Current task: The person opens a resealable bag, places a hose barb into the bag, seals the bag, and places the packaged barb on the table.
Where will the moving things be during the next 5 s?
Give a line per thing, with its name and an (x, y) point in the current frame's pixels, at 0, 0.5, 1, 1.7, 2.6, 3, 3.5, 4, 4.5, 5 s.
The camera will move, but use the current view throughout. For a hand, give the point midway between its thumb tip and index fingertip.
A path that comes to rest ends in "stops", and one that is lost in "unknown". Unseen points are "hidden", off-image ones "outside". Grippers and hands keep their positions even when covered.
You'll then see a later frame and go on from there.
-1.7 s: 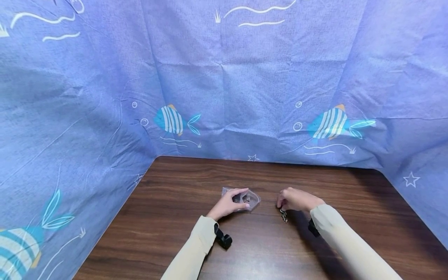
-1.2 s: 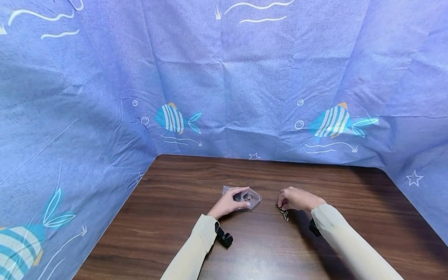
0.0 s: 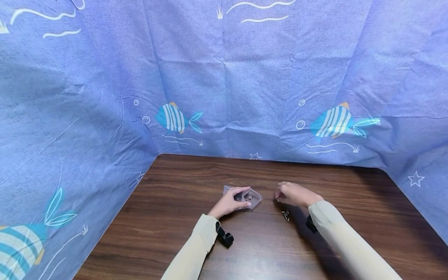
small metal hose barb: (276, 199) (267, 195) (260, 194) (255, 192) hidden hidden hidden hidden hidden hidden
right hand: (280, 201) (271, 196) (262, 194) (257, 194) (270, 200) (281, 205) (290, 212) stops

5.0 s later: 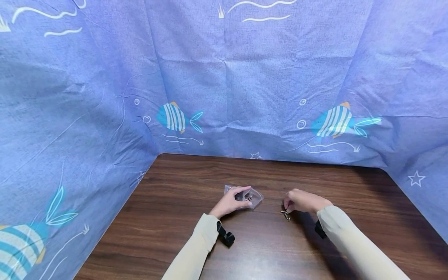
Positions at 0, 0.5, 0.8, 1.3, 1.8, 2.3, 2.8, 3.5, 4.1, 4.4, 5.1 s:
small metal hose barb: (286, 210) (283, 206) (277, 202) (264, 196) (256, 195) (252, 194) hidden hidden hidden hidden hidden
right hand: (289, 213) (284, 208) (279, 204) (264, 199) (257, 197) (254, 197) (257, 197) (276, 206) (290, 214) stops

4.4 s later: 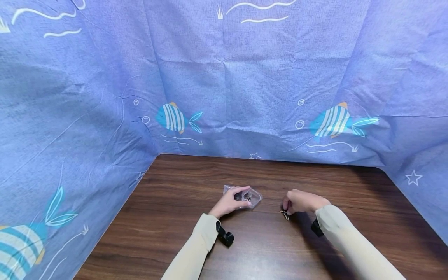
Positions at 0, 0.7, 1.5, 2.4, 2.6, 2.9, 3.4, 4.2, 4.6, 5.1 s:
small metal hose barb: (286, 212) (286, 212) (285, 211) (282, 207) (278, 204) (272, 200) (261, 194) (252, 192) hidden hidden
right hand: (289, 215) (288, 216) (286, 214) (283, 208) (281, 206) (275, 202) (263, 196) (252, 194) (253, 195) (263, 197)

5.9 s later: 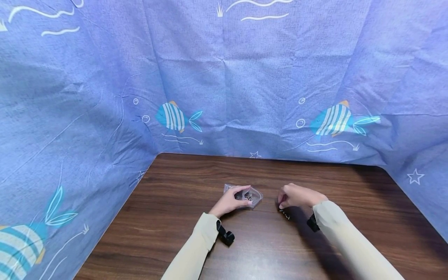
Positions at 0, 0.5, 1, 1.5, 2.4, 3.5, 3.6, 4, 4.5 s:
small metal hose barb: (282, 211) (282, 210) (281, 210) (281, 210) (279, 207) (262, 194) (260, 193) (256, 192) hidden
right hand: (281, 208) (282, 211) (282, 212) (282, 212) (282, 209) (264, 197) (262, 196) stops

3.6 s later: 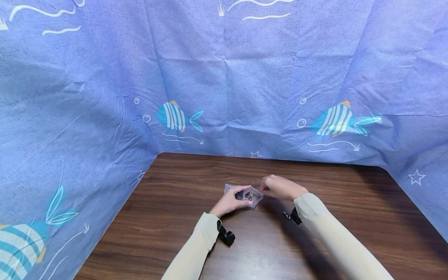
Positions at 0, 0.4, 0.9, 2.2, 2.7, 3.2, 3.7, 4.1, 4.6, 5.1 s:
small metal hose barb: hidden hidden hidden (284, 213) (284, 213) (284, 211) (276, 203) (270, 197) (263, 193) (258, 192)
right hand: (263, 196) (258, 195) (260, 196) (284, 215) (286, 214) (286, 213) (279, 205) (271, 198) (264, 195) (258, 195)

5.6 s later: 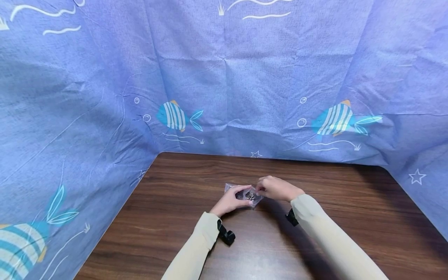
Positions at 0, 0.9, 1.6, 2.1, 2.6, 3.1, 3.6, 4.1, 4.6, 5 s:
small metal hose barb: (287, 216) (287, 216) (286, 217) (286, 216) (284, 213) (276, 205) (268, 199) (261, 194) (257, 193) hidden
right hand: (258, 196) (284, 213) (288, 218) (288, 218) (286, 215) (279, 207) (271, 200) (263, 197) stops

